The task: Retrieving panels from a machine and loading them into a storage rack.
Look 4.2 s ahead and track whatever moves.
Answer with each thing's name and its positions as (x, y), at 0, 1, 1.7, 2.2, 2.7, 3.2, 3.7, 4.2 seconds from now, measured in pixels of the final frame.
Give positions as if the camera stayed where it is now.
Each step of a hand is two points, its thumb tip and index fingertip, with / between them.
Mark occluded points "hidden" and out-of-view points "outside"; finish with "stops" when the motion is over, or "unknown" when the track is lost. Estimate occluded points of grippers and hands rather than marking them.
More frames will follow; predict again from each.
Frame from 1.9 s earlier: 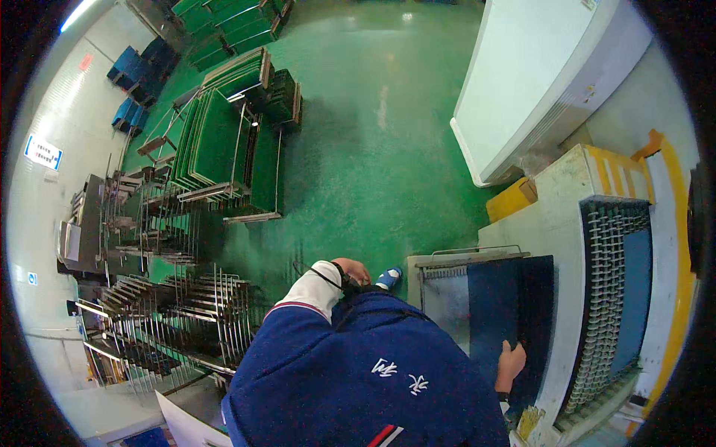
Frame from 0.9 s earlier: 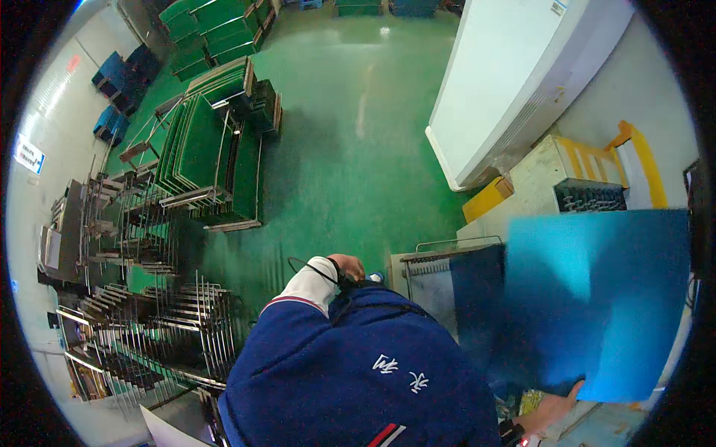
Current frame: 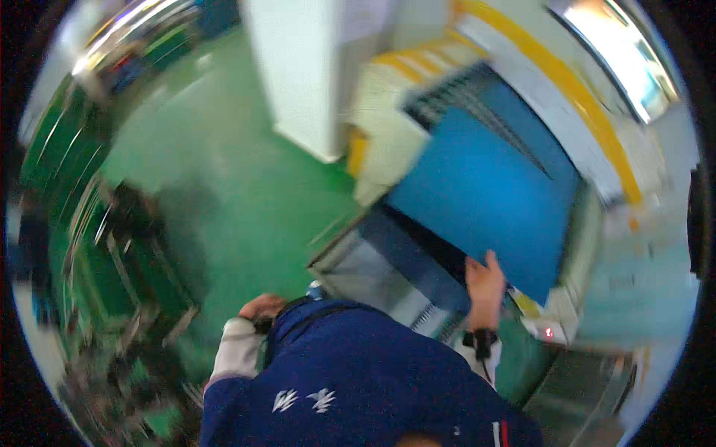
blue rectangular panel: (487, 201) (514, 186) (501, 191) (504, 174) (502, 182) (506, 163) stops
blue rectangular panel: (414, 257) (414, 257) (414, 257) (414, 257) (414, 257) (414, 257) (399, 260) (409, 260)
right hand: (495, 254)/(486, 250) (492, 225)/(482, 227) (494, 220)/(486, 223) (497, 211)/(488, 212) (496, 217)/(490, 218) (439, 269)/(442, 259) (429, 269)/(433, 264) (439, 270)/(448, 261)

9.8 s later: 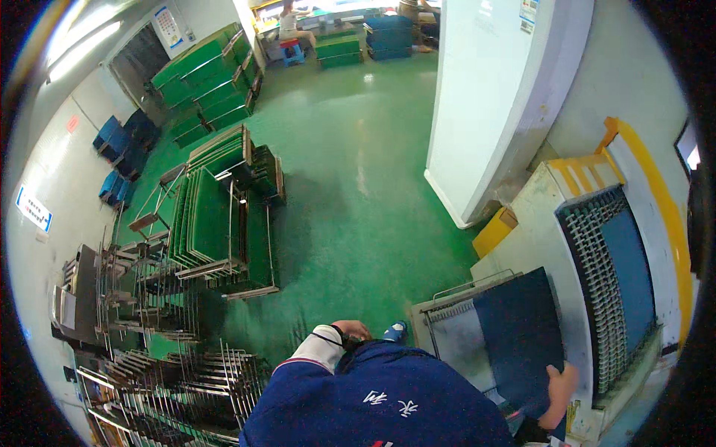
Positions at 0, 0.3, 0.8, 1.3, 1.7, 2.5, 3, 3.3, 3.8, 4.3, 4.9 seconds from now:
blue rectangular panel: (522, 339) (581, 327) (614, 329) (619, 324) (629, 321) (619, 303) stops
left hand: (366, 339)/(370, 340) (369, 335)/(371, 338) (377, 327)/(376, 326) (380, 324)/(380, 322) (378, 327)/(377, 326) (374, 334)/(381, 334) (374, 336)/(379, 335) (378, 334)/(379, 333) (378, 334)/(380, 333) (377, 334)/(377, 334) (368, 335)/(371, 334)
right hand: (549, 373)/(563, 366) (580, 388)/(583, 385) (563, 389)/(565, 383) (546, 355)/(533, 355) (559, 347)/(544, 348) (576, 337)/(566, 337) (579, 332)/(569, 333) (580, 331)/(572, 333) (581, 330)/(575, 332) (583, 329)/(576, 330) (586, 326)/(580, 329)

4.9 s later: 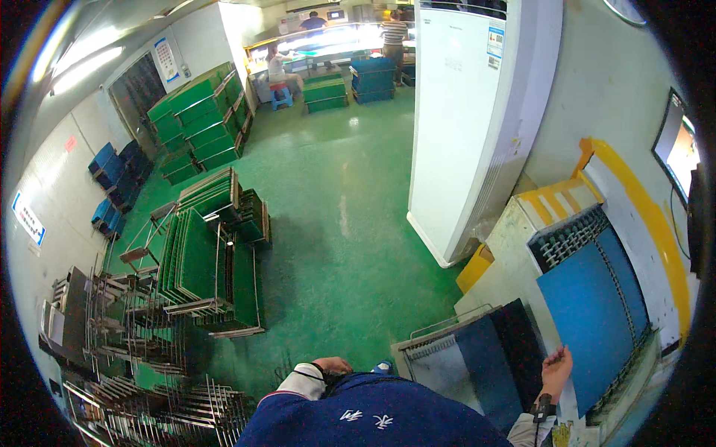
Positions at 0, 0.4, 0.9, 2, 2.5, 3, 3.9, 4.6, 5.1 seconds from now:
right hand: (568, 346)/(562, 349) (572, 343)/(566, 348) (561, 346)/(555, 349) (493, 393)/(510, 379) (500, 388)/(512, 377) (504, 384)/(513, 381) (506, 385)/(518, 379) stops

